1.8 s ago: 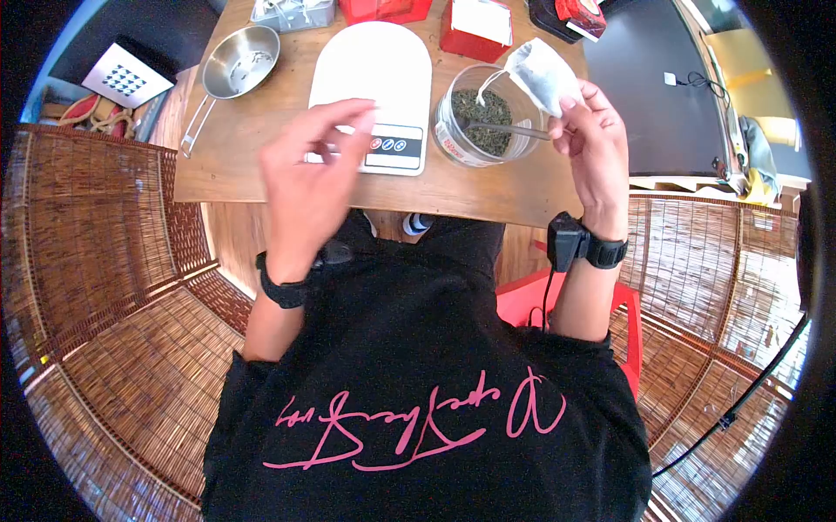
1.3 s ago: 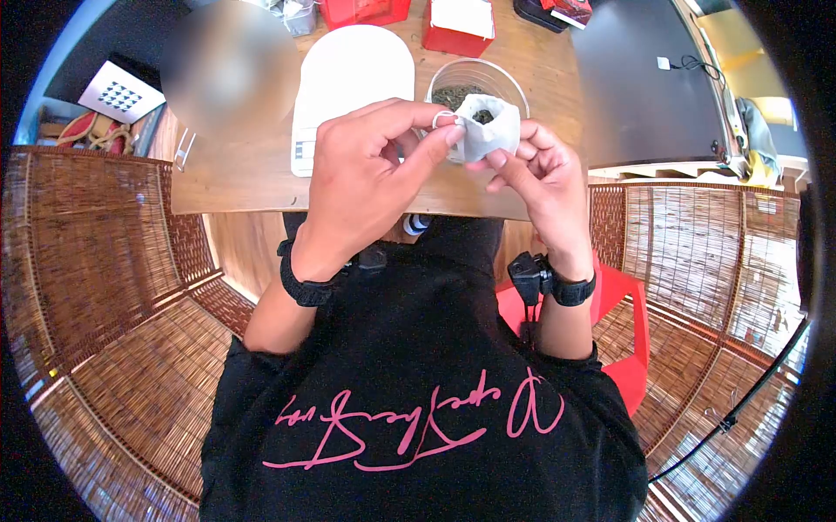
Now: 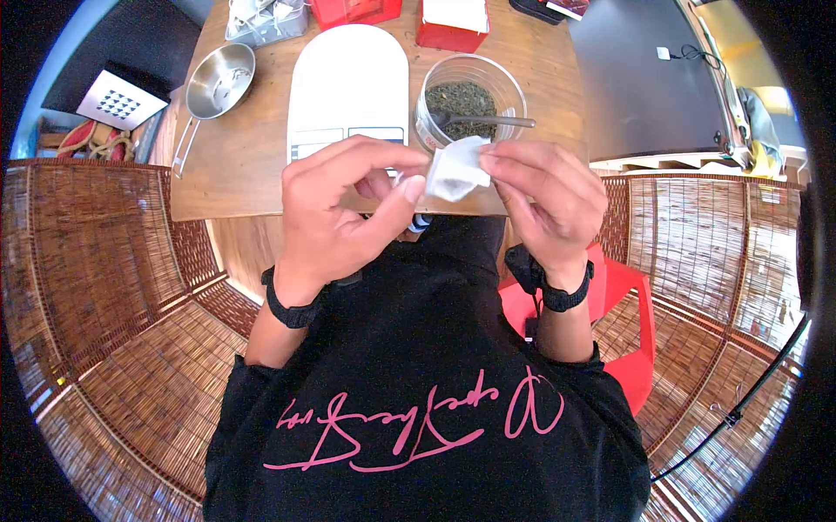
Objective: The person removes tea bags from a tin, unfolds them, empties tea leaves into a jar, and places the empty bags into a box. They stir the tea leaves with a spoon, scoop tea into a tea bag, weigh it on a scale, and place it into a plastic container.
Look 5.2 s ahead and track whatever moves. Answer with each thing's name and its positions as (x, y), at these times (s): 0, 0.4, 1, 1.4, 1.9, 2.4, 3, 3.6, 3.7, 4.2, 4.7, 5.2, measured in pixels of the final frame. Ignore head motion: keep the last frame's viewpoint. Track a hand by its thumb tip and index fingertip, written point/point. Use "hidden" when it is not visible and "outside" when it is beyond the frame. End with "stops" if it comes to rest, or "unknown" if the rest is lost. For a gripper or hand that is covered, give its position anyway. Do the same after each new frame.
white drawstring tea bag: (456, 170) (451, 168) (476, 151) (477, 144) (528, 75) (515, 68) (493, 78) (482, 75) (485, 70) (483, 63) stops
left hand: (415, 184)/(414, 162) (418, 191)/(415, 182) (444, 170)/(441, 159) (436, 166)/(426, 160) (450, 100)/(459, 77) (403, 107)/(405, 90) (450, 113)/(447, 94) (464, 99)/(453, 77) (458, 90)/(449, 73) (454, 76)/(448, 68) (455, 85)/(448, 81) (452, 85)/(445, 90)
right hand: (494, 171)/(490, 160) (482, 181)/(474, 164) (517, 142)/(457, 137) (511, 126)/(484, 102) (545, 71)/(560, 41) (521, 65)/(536, 40) (507, 68)/(521, 59) (499, 64)/(507, 50) (509, 64)/(517, 40) (501, 91)/(498, 76) (497, 90)/(501, 91) (499, 92)/(497, 96)

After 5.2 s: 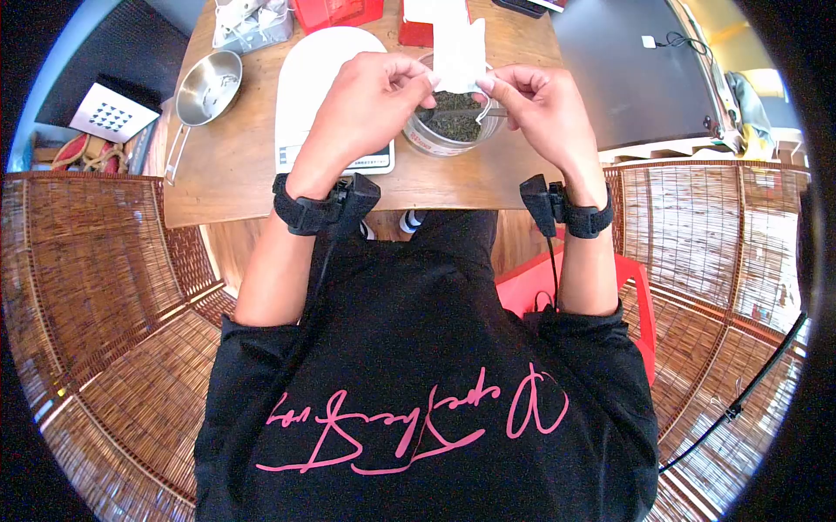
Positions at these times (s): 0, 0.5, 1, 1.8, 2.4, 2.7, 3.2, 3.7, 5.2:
white drawstring tea bag: (460, 57) (462, 68) (459, 81) (461, 66) (493, 36) (489, 42) (474, 39) (434, 1) (432, 5)
left hand: (433, 80)/(427, 85) (438, 72)/(437, 89) (443, 75)/(440, 97) (434, 74)/(432, 90) (441, 54)/(438, 45) (441, 63)/(440, 53) (435, 80)/(423, 78) (302, 116)/(303, 117) (227, 144)/(230, 149)
right hand: (479, 84)/(479, 88) (489, 77)/(491, 103) (490, 81)/(481, 108) (489, 81)/(477, 101) (501, 79)/(501, 68) (495, 83)/(495, 73) (497, 71)/(498, 73) (449, 9)/(461, 26) outside

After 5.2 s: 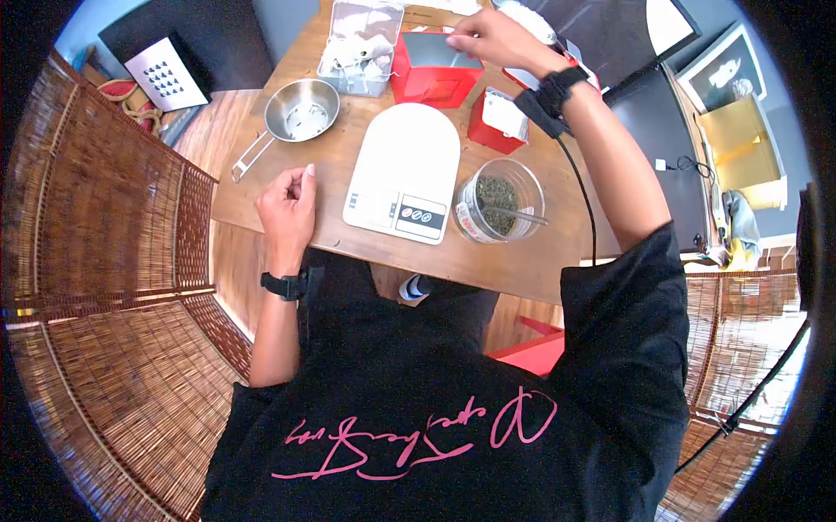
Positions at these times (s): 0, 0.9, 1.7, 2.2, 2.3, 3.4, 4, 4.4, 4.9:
white drawstring tea bag: hidden hidden hidden (428, 55) (433, 47) (451, 173) (451, 182) (443, 176) (456, 189)
left hand: (309, 169)/(307, 174) (307, 169)/(305, 177) (307, 170)/(305, 176) (309, 169)/(305, 175) (309, 170)/(306, 176) (430, 174)/(427, 164) (430, 175)/(428, 170) (421, 173)/(418, 167) (445, 187)/(443, 179)
right hand: (451, 42)/(460, 42) (417, 72)/(421, 75) (432, 95)/(445, 89) (433, 61)/(434, 54) (438, 54)/(436, 48) (457, 190)/(464, 171) (476, 180)/(479, 171) (486, 185)/(488, 176) (474, 191)/(475, 179)

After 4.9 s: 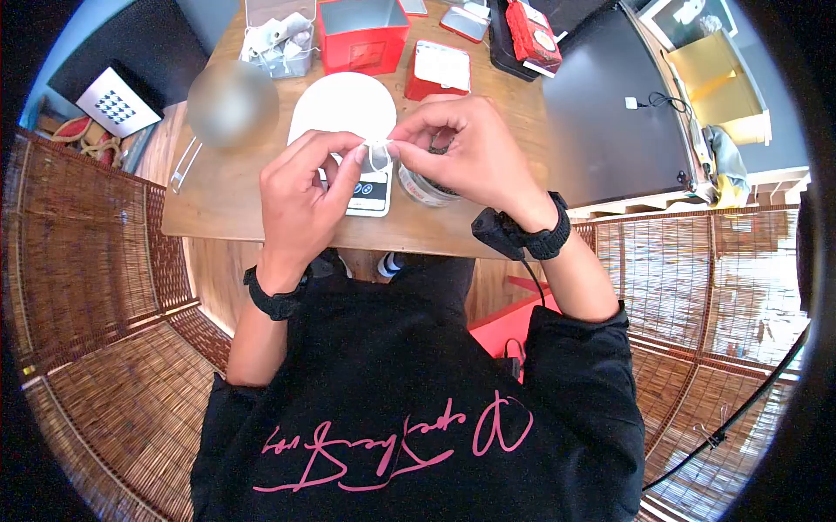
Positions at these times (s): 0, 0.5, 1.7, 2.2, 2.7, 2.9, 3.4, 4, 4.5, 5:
white drawstring tea bag: (376, 153) (380, 152) (385, 163) (382, 163) (381, 150) (392, 154) (398, 140) (407, 136) (474, 117) (479, 133)
left hand: (361, 152)/(358, 144) (366, 155)/(370, 134) (369, 164)/(362, 148) (374, 163)/(367, 149) (359, 148)/(362, 136) (374, 154)/(378, 137) (355, 151)/(357, 124) (372, 146)/(368, 130) (314, 131)/(310, 117) (247, 157)/(246, 153)
right hand: (397, 151)/(398, 138) (395, 149)/(401, 142) (398, 147)/(405, 145) (395, 158)/(403, 155) (402, 126)/(397, 129) (400, 129)/(382, 134) (423, 122)/(401, 130) (436, 121)/(410, 120) (508, 103)/(482, 105) (488, 124)/(496, 116)

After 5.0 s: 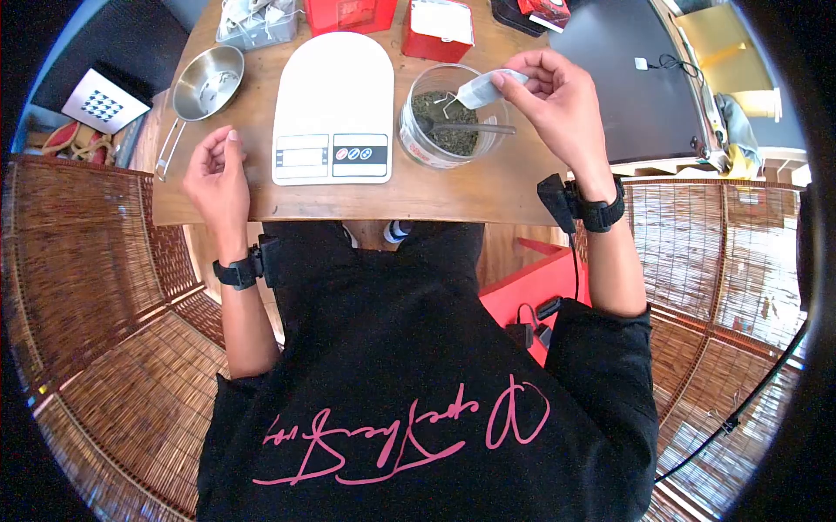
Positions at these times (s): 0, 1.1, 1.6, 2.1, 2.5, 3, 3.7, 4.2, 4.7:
white drawstring tea bag: (487, 87) (472, 79) (433, 101) (424, 105) (470, 81) (478, 84) (462, 84) (459, 82) (460, 7)
left hand: (232, 133)/(231, 129) (238, 137)/(236, 134) (238, 137)/(236, 134) (238, 138)/(236, 135) (239, 139)/(238, 134) (239, 137)/(236, 134) (446, 92)/(444, 74) (445, 91)/(441, 80) (433, 101)/(438, 103)
right hand: (498, 77)/(505, 69) (483, 76)/(487, 70) (471, 100)/(464, 81) (437, 106)/(431, 98) (493, 82)/(488, 78) (500, 83)/(494, 79) (485, 81)/(478, 74) (481, 84)/(478, 77) (481, 3)/(475, 2)

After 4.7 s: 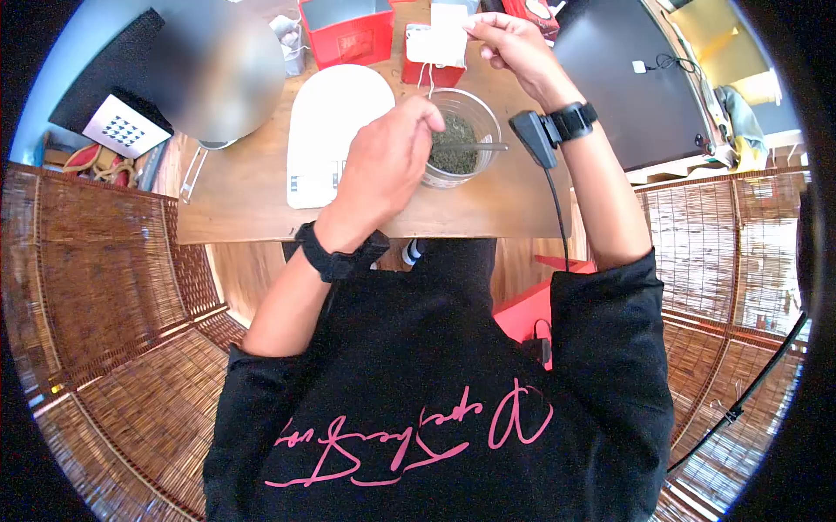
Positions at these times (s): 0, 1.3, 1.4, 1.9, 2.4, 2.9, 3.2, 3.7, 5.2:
white drawstring tea bag: hidden (268, 34) (270, 33) (363, 44) (446, 145) (454, 144) (457, 158) (449, 168) (446, 174)
left hand: (424, 125)/(430, 126) (264, 43)/(251, 39) (264, 43)/(253, 41) (317, 38)/(321, 28) (429, 129)/(433, 106) (438, 129)/(436, 126) (441, 149)/(441, 137) (426, 158)/(423, 151) (422, 175)/(430, 164)
right hand: (466, 28)/(461, 27) (573, 135)/(571, 126) (573, 149)/(570, 142) (517, 156)/(514, 141) (451, 160)/(442, 132) (469, 160)/(469, 135) (472, 157)/(477, 147) (471, 164)/(475, 165) (472, 181)/(462, 168)

